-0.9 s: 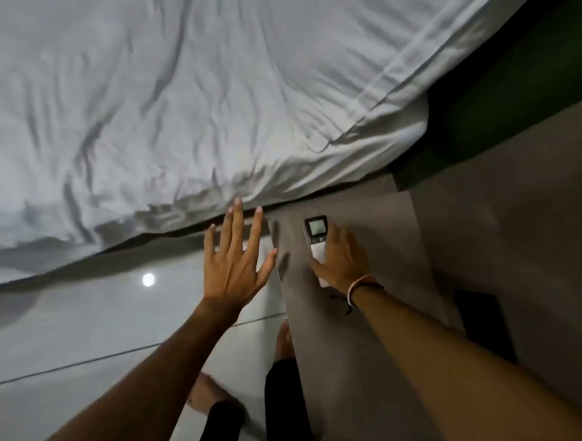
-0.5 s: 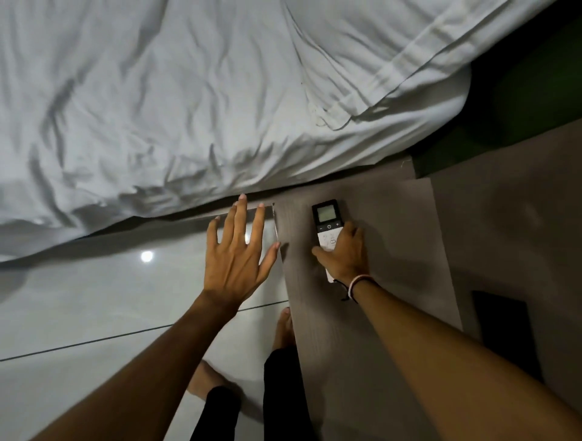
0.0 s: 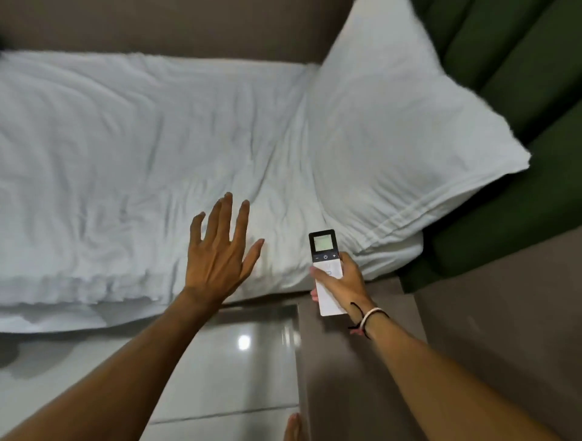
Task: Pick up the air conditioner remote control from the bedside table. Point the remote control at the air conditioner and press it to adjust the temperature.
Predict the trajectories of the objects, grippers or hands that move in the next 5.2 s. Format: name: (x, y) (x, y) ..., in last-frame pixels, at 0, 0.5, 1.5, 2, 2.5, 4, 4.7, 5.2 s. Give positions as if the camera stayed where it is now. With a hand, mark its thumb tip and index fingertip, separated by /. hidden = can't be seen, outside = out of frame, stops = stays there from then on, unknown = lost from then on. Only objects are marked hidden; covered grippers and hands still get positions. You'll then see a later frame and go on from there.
white and black air conditioner remote: (327, 272) outside hidden hidden hidden hidden hidden hidden
right hand: (311, 276)/(323, 266) outside unknown

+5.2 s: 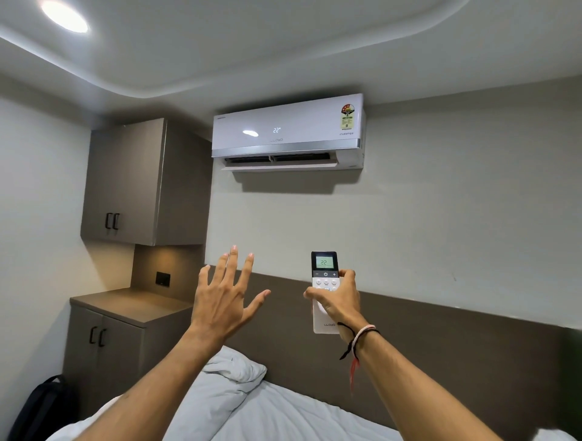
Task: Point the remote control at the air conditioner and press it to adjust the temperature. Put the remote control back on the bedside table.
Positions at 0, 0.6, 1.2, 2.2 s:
white and black air conditioner remote: (326, 290) (348, 293) outside outside
left hand: (266, 290)/(246, 262) (287, 289)/(270, 255) (440, 431)/(409, 376) outside
right hand: (306, 293)/(331, 276) (327, 289)/(342, 282) (484, 439)/(515, 431) outside

